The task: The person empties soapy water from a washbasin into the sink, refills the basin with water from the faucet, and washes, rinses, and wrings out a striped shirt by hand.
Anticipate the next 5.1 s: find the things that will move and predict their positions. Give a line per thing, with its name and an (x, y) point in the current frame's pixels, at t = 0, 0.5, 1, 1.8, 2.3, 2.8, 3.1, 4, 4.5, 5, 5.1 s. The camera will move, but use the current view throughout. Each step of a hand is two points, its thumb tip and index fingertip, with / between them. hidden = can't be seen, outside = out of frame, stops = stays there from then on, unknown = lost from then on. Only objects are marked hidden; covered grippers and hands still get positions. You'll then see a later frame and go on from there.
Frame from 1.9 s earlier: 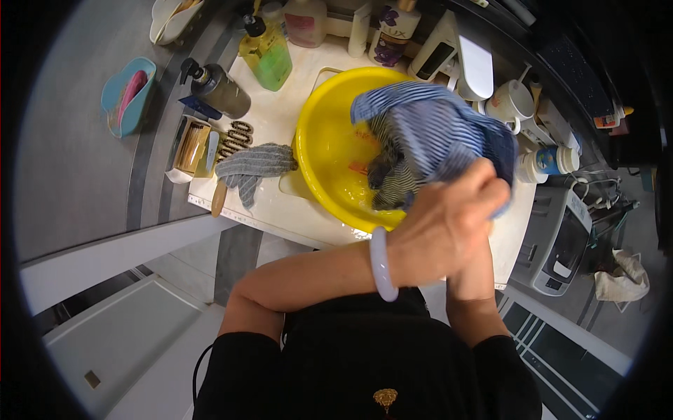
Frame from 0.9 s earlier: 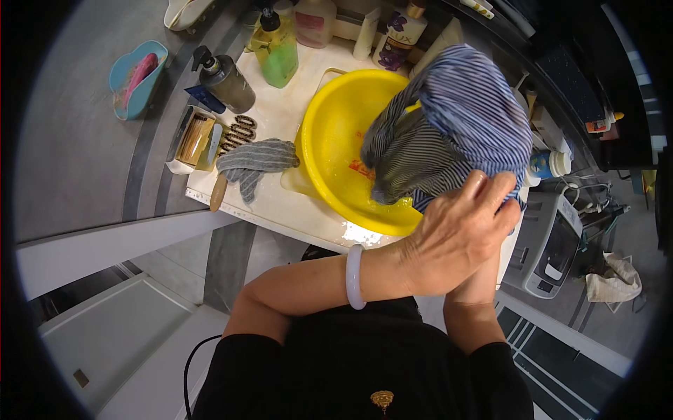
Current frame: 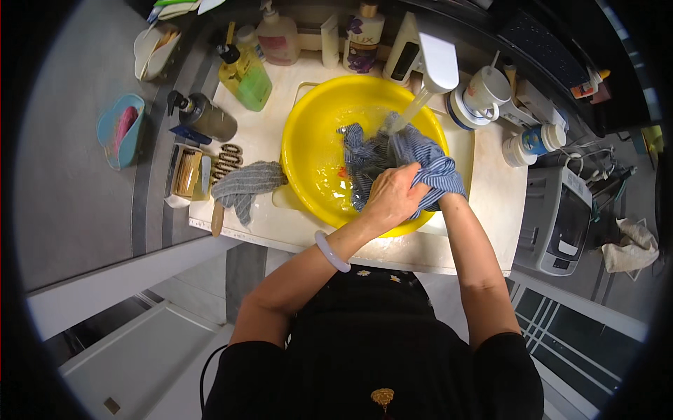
blue and white striped shirt: (405, 157) (401, 165) (402, 160) (399, 142) (389, 146) (381, 149) (407, 157) (408, 133) (388, 150) (381, 142) (378, 140)
left hand: (426, 182)/(418, 178) (440, 190)/(426, 190) (448, 201)/(436, 195) (437, 166)/(425, 160) (432, 171)/(428, 167) (428, 173)/(425, 158) (402, 147)/(397, 142) (411, 152)/(404, 133) (284, 80)/(286, 85) (309, 58)/(312, 54) (302, 90)/(298, 76)

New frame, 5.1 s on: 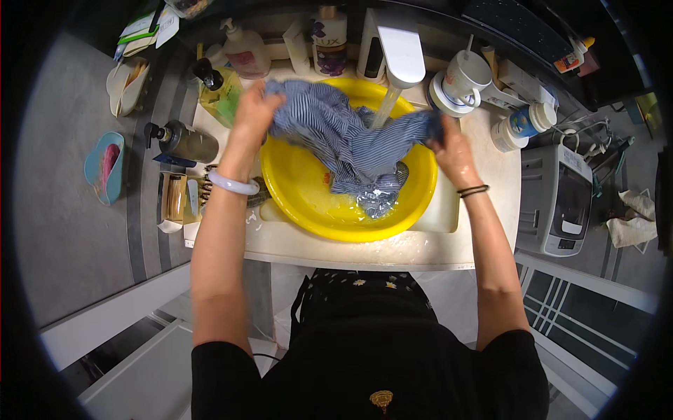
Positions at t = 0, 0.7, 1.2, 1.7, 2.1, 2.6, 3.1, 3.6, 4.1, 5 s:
blue and white striped shirt: (357, 142) (374, 151) (343, 136) (376, 144) (380, 151) (359, 130) (382, 144) (363, 129) (367, 165) (350, 159)
left hand: (275, 102)/(269, 88) (363, 156)/(363, 127) (346, 135)/(364, 130) (365, 130)/(379, 128) (373, 135)/(390, 132) (377, 145)/(381, 138) (351, 134)/(360, 131) (364, 136)/(379, 141) (341, 180)/(329, 186) (270, 157)/(273, 140)
right hand: (430, 144)/(440, 118) (476, 108)/(461, 96) (354, 146)/(356, 140) (373, 119)/(379, 114) (381, 113)/(386, 111) (363, 133)/(366, 137) (355, 150)/(353, 143) (358, 141)/(361, 139) (404, 154)/(406, 154) (449, 109)/(442, 98)

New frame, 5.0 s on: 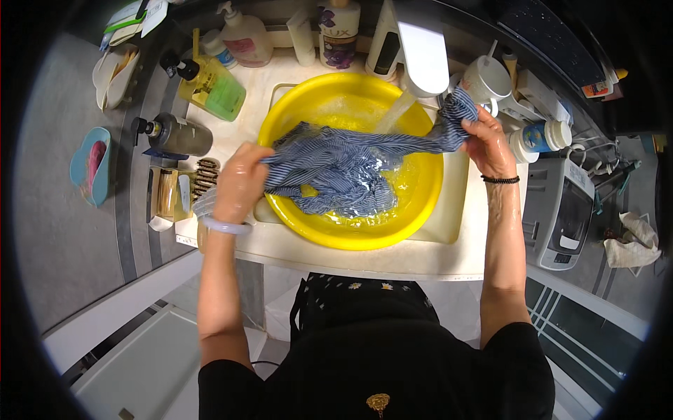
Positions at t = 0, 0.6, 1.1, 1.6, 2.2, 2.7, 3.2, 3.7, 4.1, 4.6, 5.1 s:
blue and white striped shirt: (352, 166) (365, 166) (325, 162) (326, 166) (353, 167) (351, 168) (348, 172) (368, 187) (371, 178) (364, 183) (375, 100)
left hand: (265, 158)/(269, 139) (359, 127)/(371, 128) (350, 127)/(367, 126) (370, 135)/(372, 136) (356, 188)/(349, 158) (338, 166)/(335, 156) (324, 139)/(317, 128) (372, 168)/(371, 154) (358, 144)/(343, 132) (324, 164)/(323, 157) unknown
right hand: (463, 119)/(457, 106) (456, 123)/(436, 119) (367, 138)/(372, 133) (377, 145)/(382, 136) (360, 166)/(368, 141) (361, 174)/(365, 148) (363, 170)/(360, 147) (401, 153)/(407, 141) (471, 141)/(485, 119) (426, 158)/(427, 154) (611, 75)/(605, 45)

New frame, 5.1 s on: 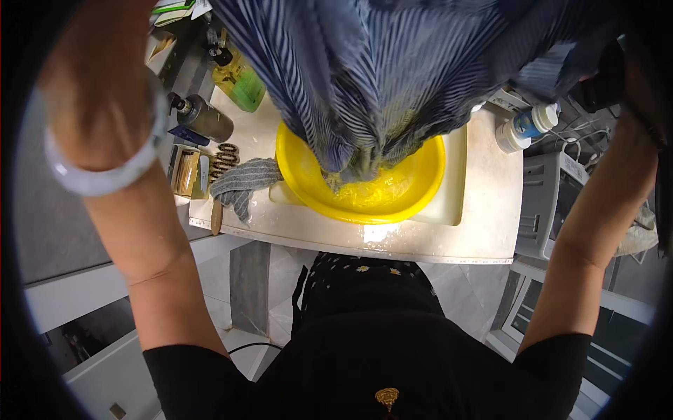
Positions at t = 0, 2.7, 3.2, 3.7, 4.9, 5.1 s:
blue and white striped shirt: (384, 73) (377, 141) (361, 154) (356, 155) (375, 153) (370, 150)
right hand: (559, 34)/(550, 12) (425, 134)/(435, 124) (366, 157)/(372, 143) (369, 159)/(374, 151) (417, 67)/(420, 61) (414, 78)/(417, 71)

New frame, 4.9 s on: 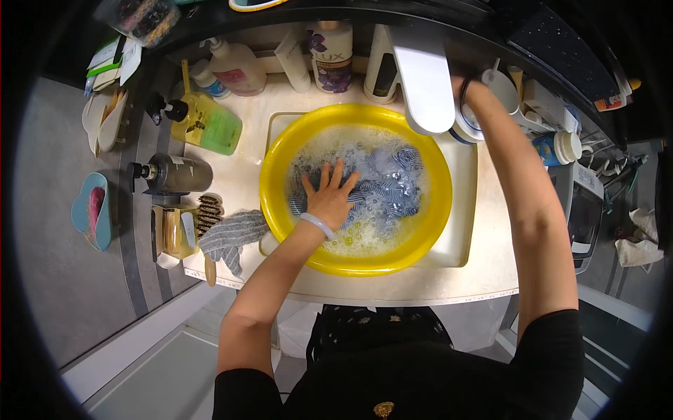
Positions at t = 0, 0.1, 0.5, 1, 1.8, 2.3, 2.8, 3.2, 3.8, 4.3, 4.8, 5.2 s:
blue and white striped shirt: (370, 187) (364, 185) (360, 180) (352, 195) (333, 190) (326, 192) (356, 190) (350, 204) (357, 306) (378, 192) (353, 203) (366, 183)
left hand: (348, 203)/(354, 175) (341, 199)/(339, 169) (352, 187)/(346, 167) (335, 170)/(340, 163) (209, 137)/(194, 120) (238, 179)/(204, 110) (345, 198)/(345, 177) (318, 187)/(324, 182) (382, 270)/(277, 55) (333, 191)/(327, 174) (327, 200)/(329, 183) (330, 185)/(361, 126)
right hand: (414, 84)/(416, 75) (411, 101)/(414, 91) (369, 184)/(373, 168) (354, 193)/(356, 158) (515, 167)/(507, 130) unknown

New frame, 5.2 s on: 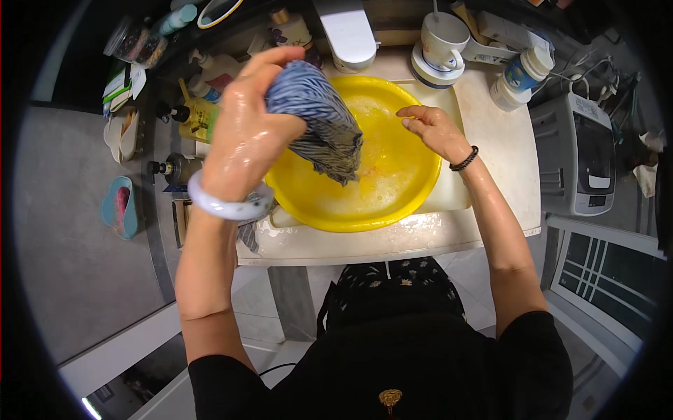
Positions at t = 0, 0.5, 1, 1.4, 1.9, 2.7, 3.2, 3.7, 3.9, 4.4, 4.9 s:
blue and white striped shirt: (321, 121) (330, 159) (333, 124) (331, 139) (349, 142) (315, 175) (355, 202) (361, 173) (336, 173) (341, 209) (351, 220)
left hand: (291, 128)/(306, 79) (360, 181)/(366, 170) (340, 140)/(324, 93) (341, 151)/(330, 127) (364, 143)/(361, 143) (338, 195)/(346, 163) (342, 189)/(376, 181) (375, 173)/(354, 160) (341, 157)/(352, 148) (334, 163)/(358, 164) (372, 168)/(370, 172)
right hand: (404, 123)/(399, 117) (401, 160)/(399, 151) (330, 132)/(336, 99) (333, 102)/(332, 100) (326, 98)/(331, 108) (315, 212)/(320, 198) (370, 132)/(346, 137) (350, 139)/(358, 113) (367, 117)/(364, 108) (340, 130)/(327, 126) (323, 141)/(338, 150)

